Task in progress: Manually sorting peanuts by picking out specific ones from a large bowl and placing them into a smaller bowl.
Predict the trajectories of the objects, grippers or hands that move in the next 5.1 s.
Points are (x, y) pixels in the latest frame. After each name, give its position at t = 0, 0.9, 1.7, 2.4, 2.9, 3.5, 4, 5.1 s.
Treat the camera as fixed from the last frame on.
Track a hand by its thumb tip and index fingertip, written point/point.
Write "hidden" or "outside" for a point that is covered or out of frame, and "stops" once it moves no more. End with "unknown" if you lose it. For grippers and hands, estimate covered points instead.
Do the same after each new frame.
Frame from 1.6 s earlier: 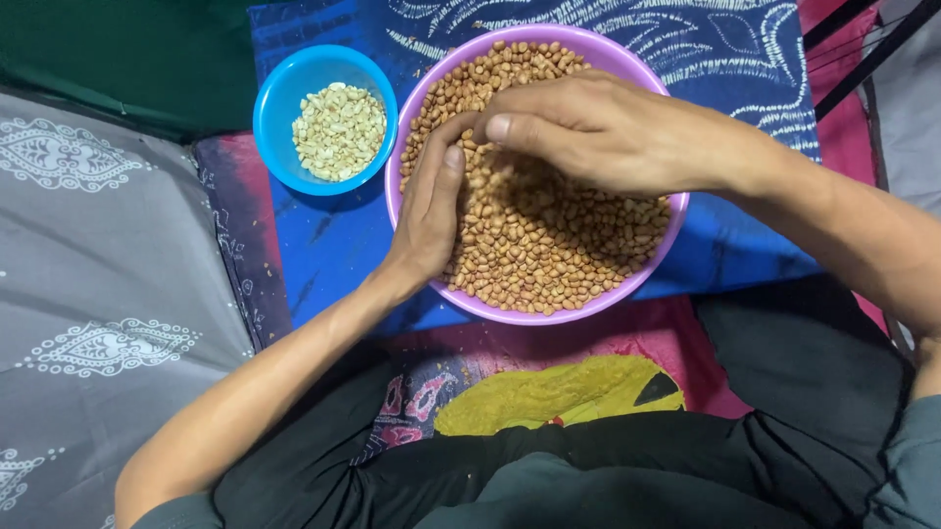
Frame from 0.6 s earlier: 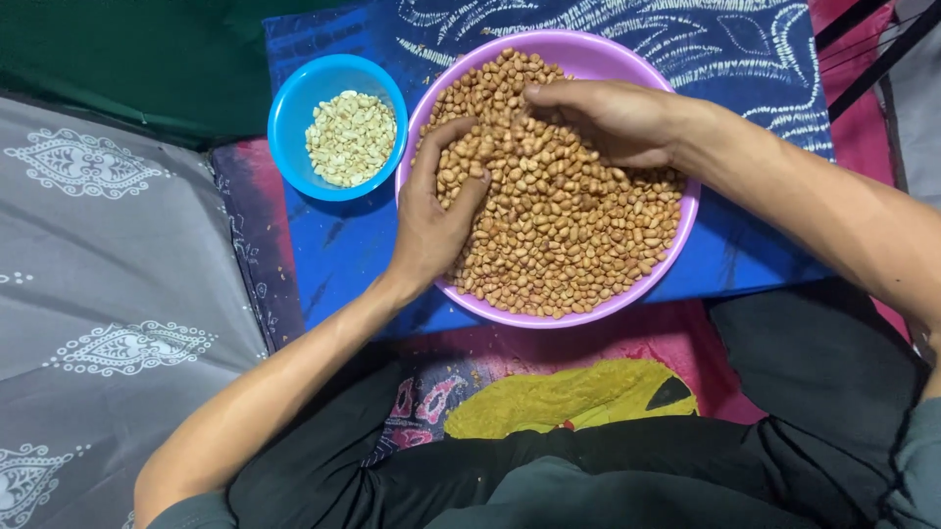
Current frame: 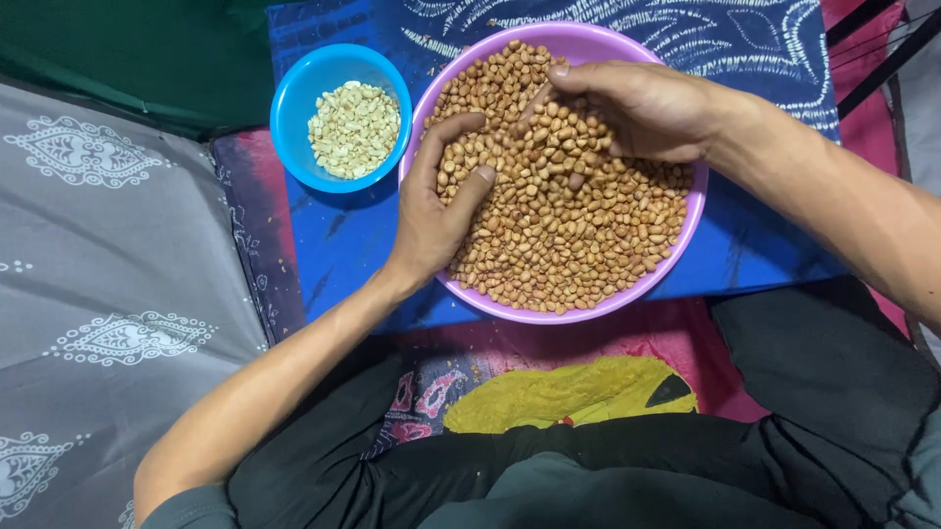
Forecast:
left hand: (487, 179)/(477, 123) (484, 186)/(494, 168) (496, 191)/(499, 183) (511, 202)/(517, 184) (522, 178)/(524, 165) (457, 129)/(469, 117) (383, 180)/(369, 107) (518, 211)/(523, 170)
right hand: (561, 78)/(541, 105) (595, 123)/(563, 117) (583, 147)/(555, 129) (590, 147)/(565, 126) (602, 135)/(582, 108) (615, 127)/(599, 100) (630, 116)/(629, 89) (604, 94)/(578, 90)

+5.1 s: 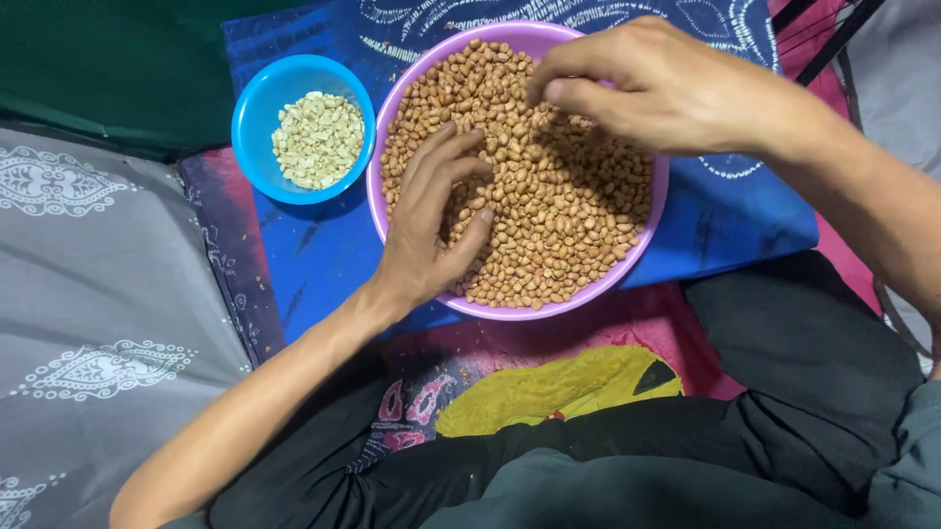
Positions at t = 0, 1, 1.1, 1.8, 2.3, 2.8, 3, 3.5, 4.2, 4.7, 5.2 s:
handful of brown peanuts: hidden hidden hidden (534, 128) (494, 146) hidden hidden hidden hidden hidden hidden
left hand: (489, 215)/(490, 172) (497, 203)/(455, 115) (490, 200)/(454, 115) (476, 194)/(445, 118) (447, 184)/(444, 118) (449, 183)/(445, 121) (474, 188)/(438, 118) (529, 201)/(471, 113) (527, 206)/(477, 117) (519, 202)/(479, 121) (513, 216)/(487, 161)
right hand: (563, 92)/(539, 88) (516, 75)/(482, 84) (539, 40)/(509, 43) (494, 79)/(486, 112) (480, 70)/(470, 127) (536, 89)/(507, 77) (557, 58)/(546, 44) (559, 74)/(528, 56) (548, 111)/(520, 113) (522, 158)/(502, 148) (436, 111)/(425, 100)

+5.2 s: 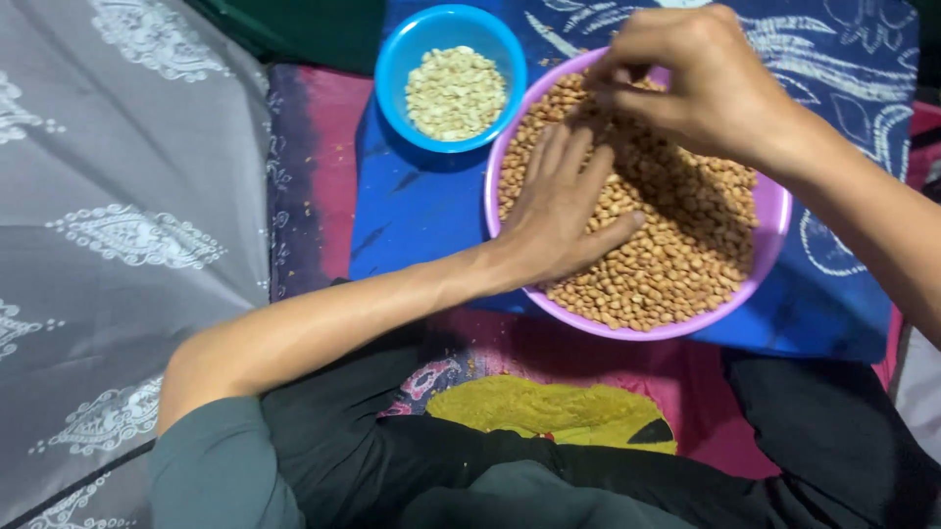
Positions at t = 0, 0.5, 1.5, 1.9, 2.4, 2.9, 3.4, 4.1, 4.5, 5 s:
left hand: (634, 215)/(609, 158) (609, 204)/(574, 196) (574, 150)/(585, 129) (577, 151)/(592, 129) (613, 219)/(623, 211) (668, 207)/(679, 190) (659, 205)/(658, 190) (649, 190)/(650, 179) (658, 189)/(643, 188) (634, 180)/(643, 183)
right hand: (601, 95)/(596, 82) (527, 73)/(507, 64) (605, 203)/(597, 188) (648, 152)/(637, 141) (764, 227)/(733, 219) (710, 206)/(699, 189) (684, 205)/(682, 203) (662, 195)/(659, 189) (660, 196)/(658, 188) (681, 174)/(665, 167)

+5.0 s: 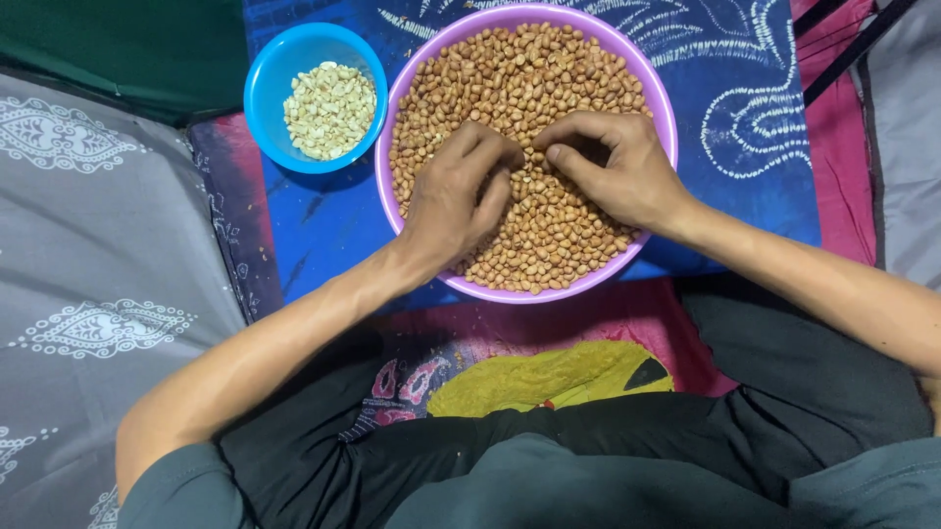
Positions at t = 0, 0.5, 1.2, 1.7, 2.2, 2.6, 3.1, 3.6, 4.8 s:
left hand: (502, 167)/(517, 168) (522, 186)/(518, 178) (522, 179)/(518, 174) (524, 178)/(521, 169) (338, 88)/(341, 80) (392, 127)/(404, 112) (455, 180)/(468, 157) (452, 180)/(465, 150) (438, 186)/(456, 160)
right hand: (554, 152)/(537, 148) (559, 166)/(530, 153) (563, 163)/(533, 147) (563, 173)/(536, 145) (566, 165)/(544, 155) (534, 219)/(521, 208) (495, 241)/(479, 235) (484, 182)/(475, 178) (492, 205)/(505, 203)

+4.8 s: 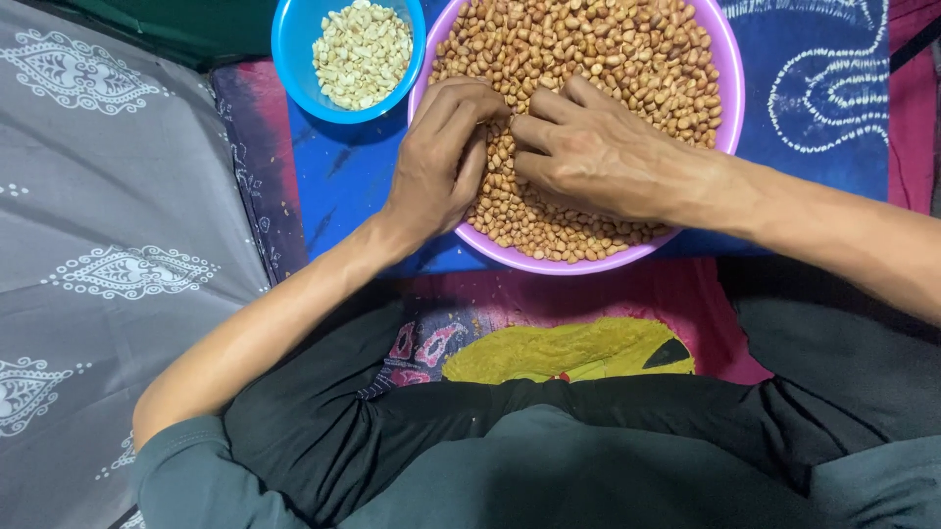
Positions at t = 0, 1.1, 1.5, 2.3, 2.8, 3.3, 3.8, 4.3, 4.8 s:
pale split peanut: hidden hidden hidden (496, 139) (503, 145) (517, 139) (538, 113) (563, 83) (592, 47)
left hand: (480, 140)/(502, 111) (487, 117)/(453, 41) (457, 93)/(467, 49) (461, 99)/(498, 84) (492, 157)/(495, 83) (498, 146)/(497, 78) (502, 147)/(496, 83) (500, 156)/(504, 74) (508, 139)/(510, 82)
right hand: (533, 167)/(546, 165) outside (638, 42)/(625, 23) (628, 39)/(615, 26) (515, 132)/(494, 116) (530, 135)/(515, 117) (519, 147)/(509, 134) (573, 92)/(577, 99) (606, 53)/(596, 47)

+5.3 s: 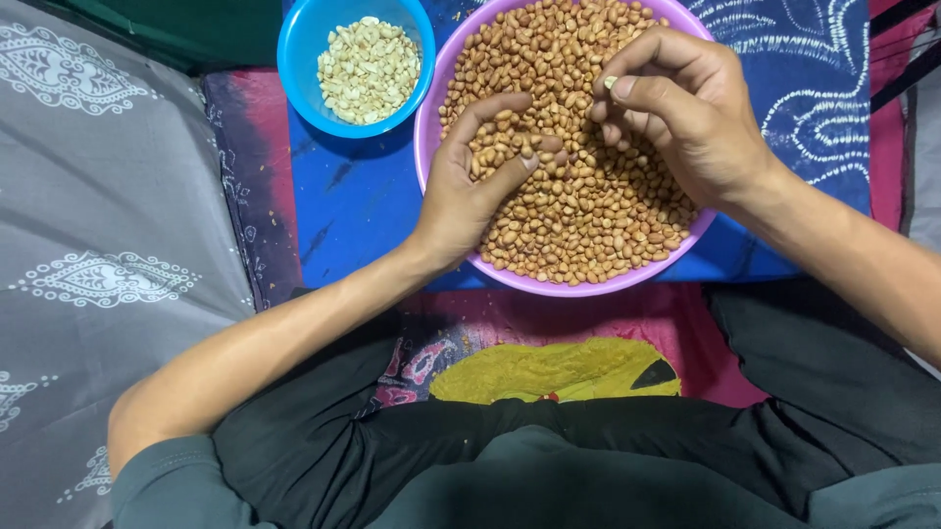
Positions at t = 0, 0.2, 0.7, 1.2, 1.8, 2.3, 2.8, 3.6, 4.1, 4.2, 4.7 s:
pale split peanut: (609, 82) (616, 82) (616, 93) (610, 103) (603, 120) (555, 116) hidden hidden hidden hidden hidden
left hand: (529, 168)/(523, 101) (533, 168)/(526, 93) (552, 134)/(574, 54) (394, 54)/(396, 40) (416, 66)/(426, 29) (547, 132)/(550, 111) (438, 101)/(447, 66) (514, 188)/(514, 176) (523, 189)/(521, 177) (522, 192)/(522, 177) (526, 198)/(523, 181)
right hand: (621, 90)/(611, 81) (627, 90)/(621, 82) (625, 104)/(618, 95) (624, 111)/(621, 97) (614, 122)/(615, 112) (589, 136)/(584, 130) (587, 221)/(568, 205) (570, 213)/(547, 185) (567, 214)/(545, 186) (568, 216)/(544, 187) (539, 201)/(542, 191)

